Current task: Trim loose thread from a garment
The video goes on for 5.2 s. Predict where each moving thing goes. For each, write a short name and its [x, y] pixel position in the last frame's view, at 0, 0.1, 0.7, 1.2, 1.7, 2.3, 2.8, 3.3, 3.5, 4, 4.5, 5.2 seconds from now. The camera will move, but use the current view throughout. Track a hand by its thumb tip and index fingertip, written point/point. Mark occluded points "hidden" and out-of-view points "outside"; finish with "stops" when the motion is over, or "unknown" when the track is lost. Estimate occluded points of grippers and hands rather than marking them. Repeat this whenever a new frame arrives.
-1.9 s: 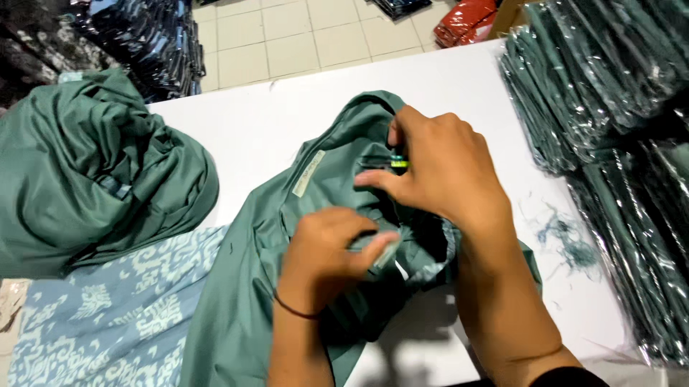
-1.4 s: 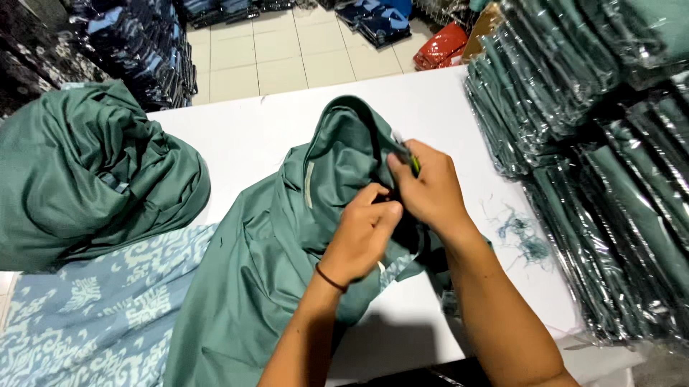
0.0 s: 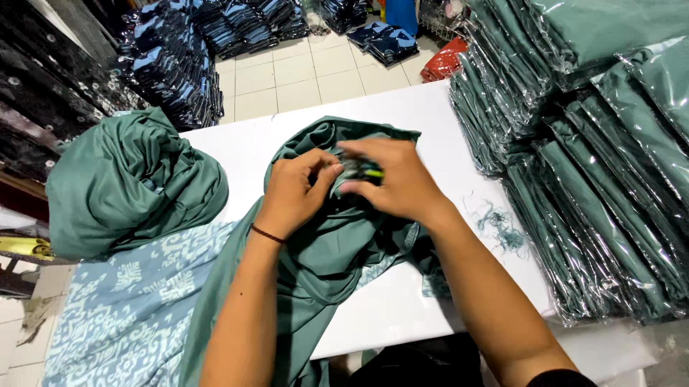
green garment with blue patterned trim: [328, 231] [323, 235] [310, 204] [314, 214] [316, 225] [325, 223] [335, 220] [333, 224] [335, 225] [340, 227] [336, 225] [340, 221]
yellow-green thread snips: [366, 172] [356, 168] [417, 93] [380, 123] [358, 156] [371, 165] [384, 165] [381, 171] [385, 167] [400, 158] [624, 135] [391, 171]
left hand: [335, 167]/[339, 168] [327, 166]/[320, 161] [300, 166]/[308, 162] [288, 148]/[294, 176] [304, 149]/[316, 136] [333, 156]/[336, 160] [345, 154]/[345, 165] [349, 159]/[348, 168] [347, 157]/[347, 168] [348, 158]/[355, 151] [370, 208]/[357, 168] [364, 160]/[368, 160]
right hand: [337, 188]/[338, 146] [338, 170]/[338, 164] [398, 91]/[393, 104] [354, 114]/[360, 99] [335, 161]/[335, 143] [348, 179]/[347, 159] [361, 173]/[353, 166] [357, 177]/[354, 179] [365, 171]/[359, 168] [360, 159]/[368, 154] [589, 97]/[605, 108] [357, 188]/[355, 149]

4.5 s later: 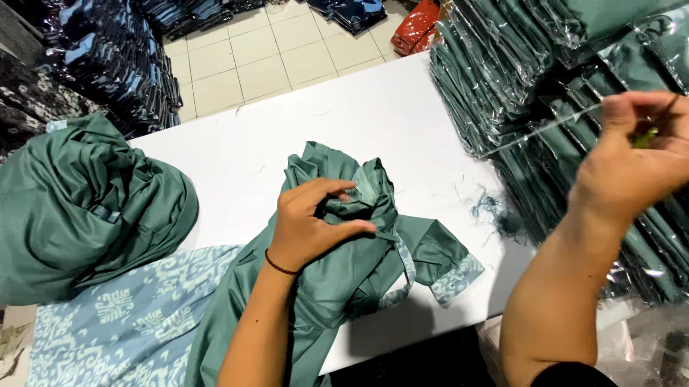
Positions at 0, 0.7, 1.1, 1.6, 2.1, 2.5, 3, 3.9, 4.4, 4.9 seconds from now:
yellow-green thread snips: [651, 129] [394, 189] [388, 158] [405, 99] [379, 181] [361, 185] [372, 184] [394, 173] [544, 155] [515, 189]
loose thread strand: [544, 129] hidden hidden [374, 121] [324, 118] [326, 123] [318, 123] [372, 153] hidden hidden
left hand: [374, 232]/[354, 188] [366, 188]/[371, 188] [331, 159]/[331, 149] [336, 159]/[343, 156] [322, 122]/[325, 117] [323, 130]/[328, 125] [303, 122]/[306, 112] [351, 182]/[379, 179] [337, 190]/[335, 196] [341, 206]/[344, 196]
right hand: [609, 85]/[630, 99] [357, 211]/[350, 168] [343, 159]/[352, 164] [375, 89]/[370, 83] [359, 179]/[358, 166] [346, 186]/[345, 178] [339, 188]/[343, 185] [383, 156]/[378, 158] [553, 162]/[546, 137] [538, 202]/[509, 149]

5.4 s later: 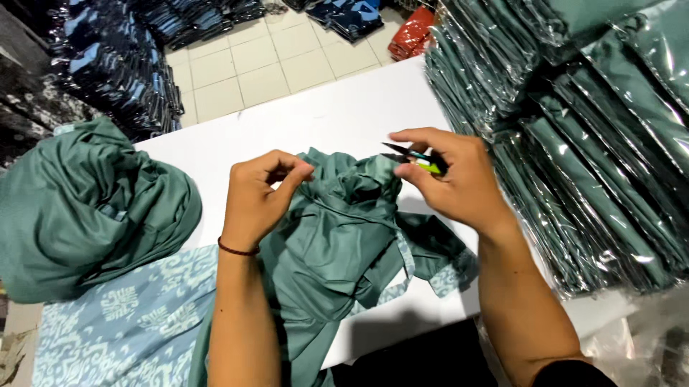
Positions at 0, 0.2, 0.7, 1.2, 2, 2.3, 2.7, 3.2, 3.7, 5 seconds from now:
green garment with blue patterned trim: [334, 247] [334, 247] [334, 247] [321, 250] [315, 246] [320, 243] [308, 258] [304, 247] [319, 243] [311, 221]
yellow-green thread snips: [420, 159] [385, 173] [471, 156] [441, 164] [358, 180] [382, 173] [340, 228] [372, 208] [393, 183] [406, 81]
left hand: [310, 166]/[311, 172] [335, 164]/[331, 167] [422, 176]/[412, 146] [308, 180]/[318, 172] [252, 187]/[254, 185] [275, 194]/[259, 184] [267, 198]/[254, 202] [239, 204]/[211, 216] [255, 185]/[222, 189] [287, 203]/[283, 209]
right hand: [389, 164]/[391, 138] [337, 183]/[347, 153] [477, 154]/[471, 148] [440, 166]/[427, 131] [356, 183]/[342, 165] [347, 172]/[364, 136] [298, 230]/[306, 217] [359, 216]/[352, 201] [364, 195]/[365, 191] [375, 94]/[379, 97]

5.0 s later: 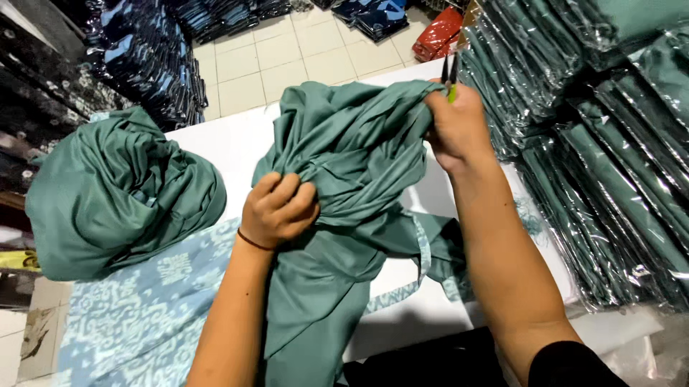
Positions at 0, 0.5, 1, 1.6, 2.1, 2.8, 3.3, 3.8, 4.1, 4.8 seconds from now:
green garment with blue patterned trim: [339, 215] [354, 229] [353, 232] [348, 219] [346, 221] [352, 243] [350, 237] [351, 239] stops
yellow-green thread snips: [450, 80] [420, 114] [433, 112] [469, 116] [463, 147] [379, 164] [389, 169] [392, 186] [390, 192] [394, 184]
left hand: [321, 196]/[316, 201] [356, 174]/[350, 168] [361, 212]/[359, 176] [329, 197]/[331, 204] [350, 225]/[347, 235] [361, 207]/[341, 183] [346, 190]/[350, 190] [356, 189]/[357, 194] stops
right hand: [416, 92]/[420, 94] [395, 132]/[389, 109] [404, 136]/[400, 114] [438, 132]/[444, 116] [435, 143]/[440, 112] [367, 167]/[367, 167] [370, 169]/[371, 159] [377, 186]/[370, 174] [376, 196]/[376, 189] [363, 201]/[365, 174]

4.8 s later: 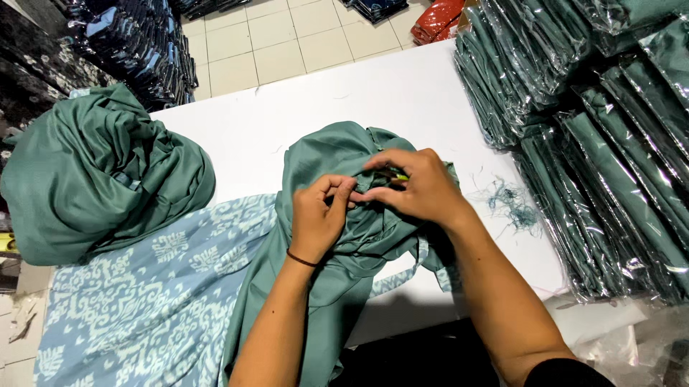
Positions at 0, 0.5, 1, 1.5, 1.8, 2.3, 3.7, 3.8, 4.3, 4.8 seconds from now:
green garment with blue patterned trim: [353, 236] [354, 231] [354, 226] [342, 233] [334, 226] [302, 232] [309, 216] [309, 215] [311, 220] [313, 229]
yellow-green thread snips: [394, 177] [450, 157] [493, 154] [370, 166] [394, 152] [368, 142] [383, 194] [402, 188] [397, 183] [373, 191]
left hand: [352, 181]/[356, 189] [340, 179]/[349, 180] [342, 194]/[342, 165] [338, 226]/[316, 178] [305, 200]/[305, 191] [222, 176]/[234, 167] [341, 239]/[325, 205] [328, 239]/[322, 223] [352, 244]/[336, 256] [355, 256]/[306, 196]
right hand: [361, 196]/[363, 167] [418, 154]/[421, 157] [476, 151]/[470, 133] [377, 170]/[367, 159] [379, 151]/[374, 150] [333, 132]/[343, 130] [355, 199]/[362, 192] [378, 196]/[390, 198] [383, 188]/[374, 170] [352, 210]/[363, 175]

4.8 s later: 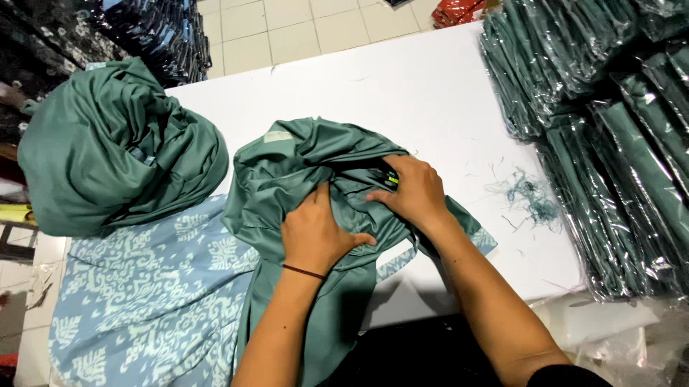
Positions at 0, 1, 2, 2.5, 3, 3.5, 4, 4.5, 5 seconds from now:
green garment with blue patterned trim: [328, 215] [291, 240] [334, 206] [340, 219] [361, 193] [324, 198] [363, 201] [353, 216] [370, 193]
yellow-green thread snips: [390, 180] [352, 200] [439, 78] [412, 42] outside [410, 29] outside [443, 33] hidden
left hand: [369, 244]/[322, 182] [243, 145]/[251, 138] [235, 105]/[265, 66] [333, 62]/[305, 20] [316, 124]/[317, 94] [289, 20]/outside [313, 123]/[313, 111] outside [336, 211]/[327, 173]
right hand: [367, 198]/[380, 163] [301, 238]/[307, 178] [403, 103]/[405, 83] [360, 20]/[361, 38] outside [339, 20]/[349, 18] outside [365, 51]/outside outside

